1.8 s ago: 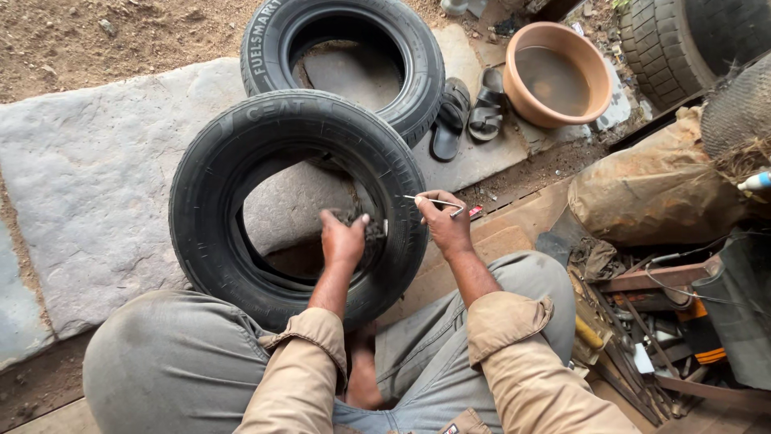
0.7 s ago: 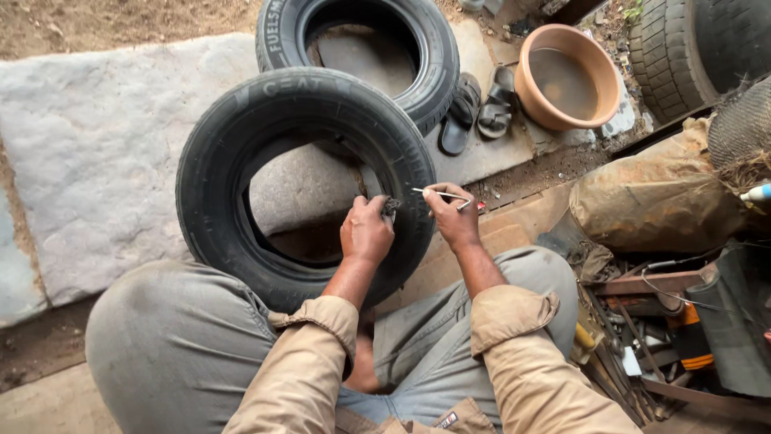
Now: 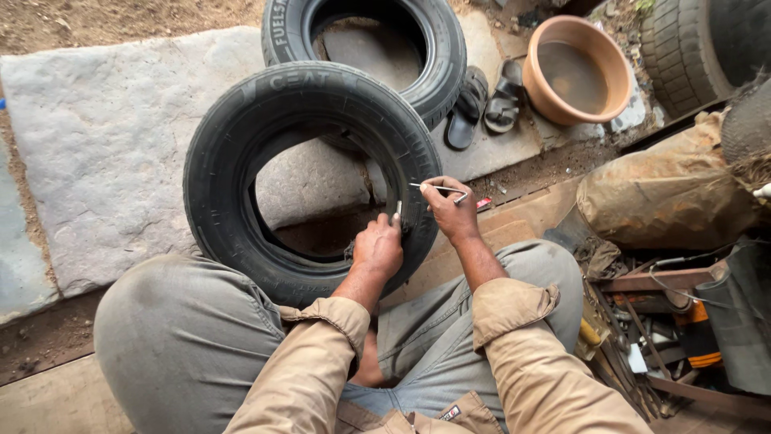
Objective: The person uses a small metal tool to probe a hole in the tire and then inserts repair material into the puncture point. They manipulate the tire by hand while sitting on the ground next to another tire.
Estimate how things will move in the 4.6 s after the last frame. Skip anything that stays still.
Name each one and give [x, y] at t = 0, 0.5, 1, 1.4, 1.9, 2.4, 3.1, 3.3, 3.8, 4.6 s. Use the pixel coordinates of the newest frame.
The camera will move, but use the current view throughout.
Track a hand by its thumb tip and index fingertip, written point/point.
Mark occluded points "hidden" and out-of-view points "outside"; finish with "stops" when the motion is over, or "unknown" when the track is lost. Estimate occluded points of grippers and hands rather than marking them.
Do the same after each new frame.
thin bent metal probe tool: [445, 189] [446, 196] [444, 190] [438, 195] [419, 216] stops
dark dirty rag: [352, 250] [352, 249] [352, 248] [368, 247] [388, 244] stops
left hand: [393, 235]/[392, 221] [388, 220]/[399, 197] [389, 242]/[395, 211] [395, 252]/[386, 244] [410, 264]/[376, 238] stops
right hand: [424, 185]/[422, 187] [425, 192]/[424, 192] [423, 186]/[421, 187] [420, 192]/[420, 192] [404, 214]/[405, 211] stops

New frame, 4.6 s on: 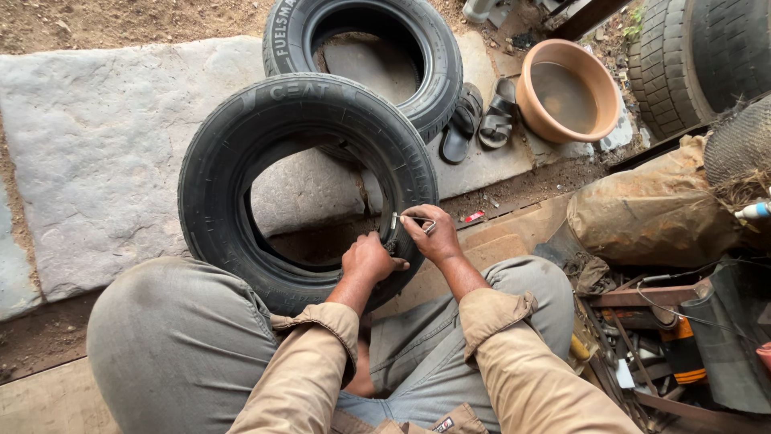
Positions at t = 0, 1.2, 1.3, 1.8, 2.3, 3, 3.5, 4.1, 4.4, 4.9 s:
thin bent metal probe tool: [420, 221] [420, 219] [419, 223] [418, 223] [419, 225] [437, 247] [463, 208] [479, 200] stops
dark dirty rag: [389, 245] [388, 244] [389, 245] [388, 245] [389, 245] [398, 239] [442, 212] [452, 200] stops
left hand: [407, 269]/[375, 240] [407, 268]/[374, 241] [407, 266]/[374, 238] [407, 267]/[374, 238] [407, 269]/[373, 239] [385, 210]/[380, 220] [411, 260]/[388, 260] [339, 333]/[315, 328] [331, 334]/[304, 327] [339, 328]/[305, 320]
right hand: [405, 218]/[406, 215] [405, 217]/[406, 215] [403, 222]/[405, 221] [402, 223]/[405, 222] [403, 226]/[405, 225] [421, 240]/[419, 226] [445, 205]/[449, 190] [465, 189]/[470, 175] stops

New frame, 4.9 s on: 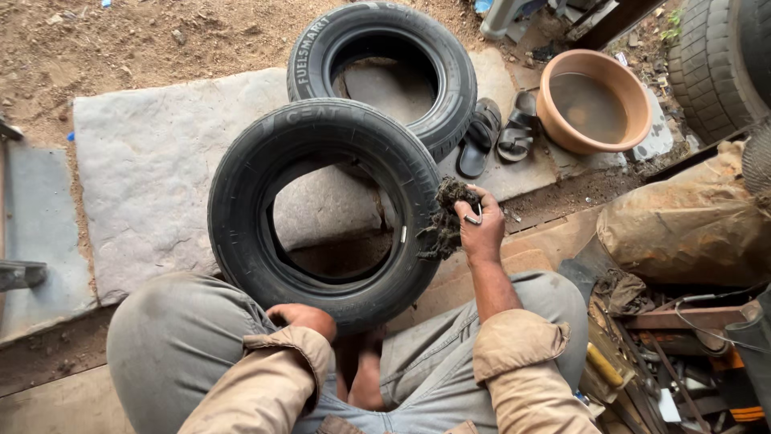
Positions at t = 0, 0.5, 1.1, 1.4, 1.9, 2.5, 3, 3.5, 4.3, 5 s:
thin bent metal probe tool: [475, 213] [466, 213] [417, 232] [455, 225] [443, 223] [420, 236] [411, 235] [411, 237] [423, 239] [442, 211]
dark dirty rag: [447, 213] [439, 214] [397, 243] [374, 219] [405, 237] [396, 249] [389, 259] [390, 255] [383, 251] [410, 218]
left hand: [339, 340]/[309, 331] [352, 332]/[315, 323] [392, 223]/[398, 219] [379, 206]/[371, 204] [397, 251]/[392, 231] [393, 284]/[365, 268] [401, 287]/[374, 251] [401, 285]/[374, 257] [377, 265]/[371, 250] [374, 236]/[387, 221]
right hand: [459, 200]/[466, 186] [448, 201]/[454, 187] [404, 237]/[398, 210] [440, 212]/[438, 200] [431, 210]/[430, 200] [406, 236]/[403, 231] [399, 234]/[400, 229] [399, 234]/[401, 231] [408, 227]/[405, 219] [424, 229]/[432, 210]

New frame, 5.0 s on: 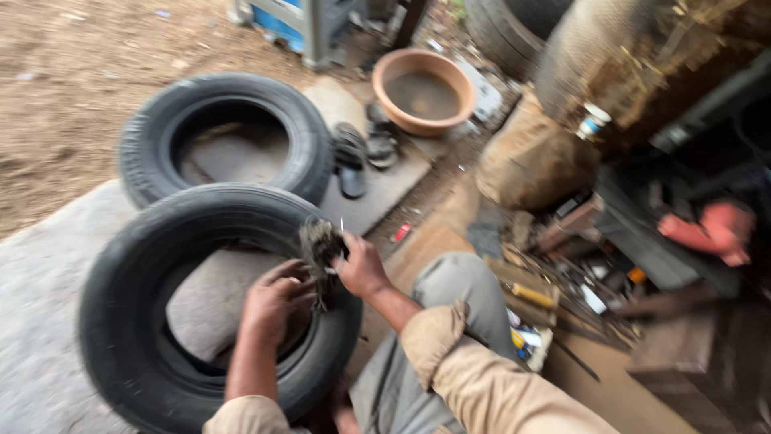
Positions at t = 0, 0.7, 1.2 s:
thin bent metal probe tool: [342, 231] [502, 194] [515, 245]
dark dirty rag: [320, 250] [493, 227] [474, 220]
left hand: [293, 284]/[300, 264] [284, 267]/[286, 261] [268, 283]/[269, 279]
right hand: [334, 254]/[333, 235] [500, 181]/[511, 175] [509, 257]/[523, 265]

